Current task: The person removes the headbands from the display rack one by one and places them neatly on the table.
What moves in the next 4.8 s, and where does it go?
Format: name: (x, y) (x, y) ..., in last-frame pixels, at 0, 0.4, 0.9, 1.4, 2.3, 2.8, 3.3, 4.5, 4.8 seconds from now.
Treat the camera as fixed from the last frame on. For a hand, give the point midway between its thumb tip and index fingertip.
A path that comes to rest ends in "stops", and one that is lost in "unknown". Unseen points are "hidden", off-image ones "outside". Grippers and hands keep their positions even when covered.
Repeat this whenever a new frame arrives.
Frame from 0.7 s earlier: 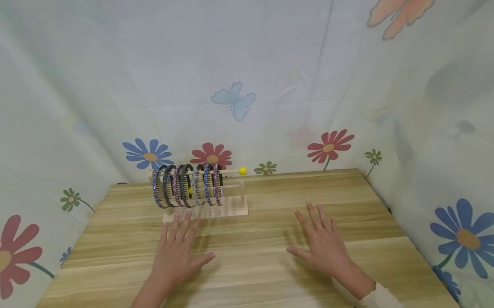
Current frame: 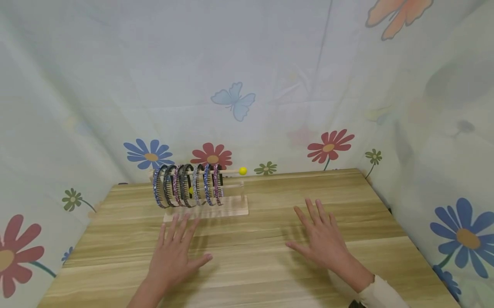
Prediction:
left hand: (201, 234) (183, 230) (160, 221) (154, 214) (162, 209) (165, 211) stops
right hand: (285, 223) (283, 216) (273, 207) (259, 198) (231, 196) (224, 195) (218, 195) (213, 196) (215, 192)

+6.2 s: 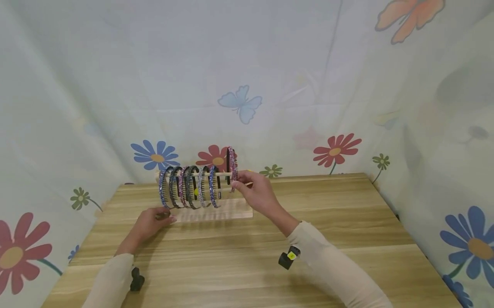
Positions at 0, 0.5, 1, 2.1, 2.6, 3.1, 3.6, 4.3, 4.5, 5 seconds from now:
pink rhinestone headband: (233, 167) (239, 164) (246, 161) (285, 154) (309, 159) (334, 170) (347, 180) (362, 192) (364, 194) (367, 198)
right hand: (228, 181) (234, 177) (240, 173) (273, 163) (292, 164) (312, 170) (325, 177) (337, 188) (340, 190) (343, 194)

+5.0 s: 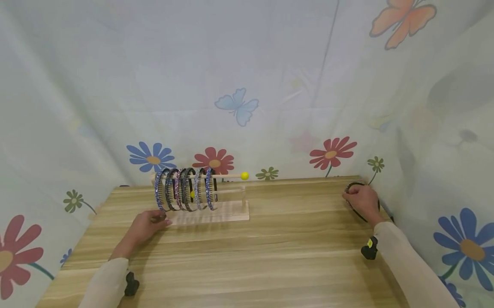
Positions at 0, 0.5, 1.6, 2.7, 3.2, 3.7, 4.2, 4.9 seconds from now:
right hand: (339, 196) (338, 199) (332, 189) (273, 181) (240, 192) (217, 198) (206, 200) (205, 201)

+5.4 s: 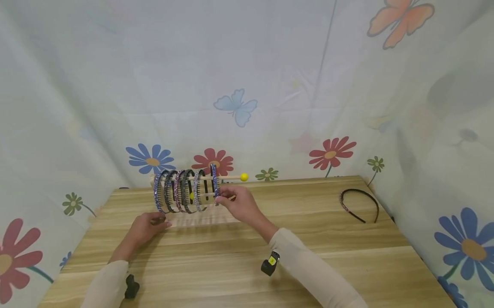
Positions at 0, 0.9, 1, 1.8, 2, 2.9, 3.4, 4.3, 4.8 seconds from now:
blue rhinestone headband: (215, 185) (224, 173) (224, 172) (241, 165) (250, 167) (287, 178) (305, 186) (319, 196) (321, 200)
right hand: (212, 196) (220, 186) (221, 184) (234, 175) (239, 175) (267, 179) (282, 183) (297, 195) (298, 197)

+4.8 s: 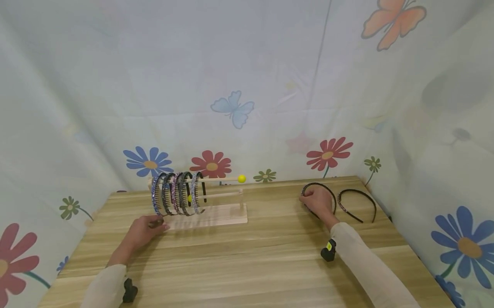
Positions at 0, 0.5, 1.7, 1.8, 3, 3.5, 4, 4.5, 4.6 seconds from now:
right hand: (296, 198) (296, 197) (283, 182) (278, 181) (213, 196) (197, 203) (192, 205) stops

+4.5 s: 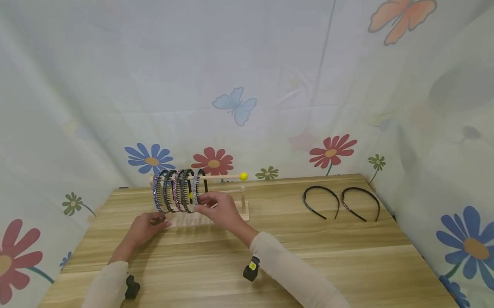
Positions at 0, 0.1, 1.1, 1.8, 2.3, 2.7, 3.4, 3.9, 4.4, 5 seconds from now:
silver rhinestone headband: (198, 190) (198, 190) (213, 179) (220, 172) (233, 165) (244, 164) (262, 172) (273, 184) (281, 195) (282, 200)
right hand: (192, 202) (193, 202) (209, 192) (217, 184) (228, 176) (239, 173) (248, 176) (254, 183) (258, 191) (260, 196)

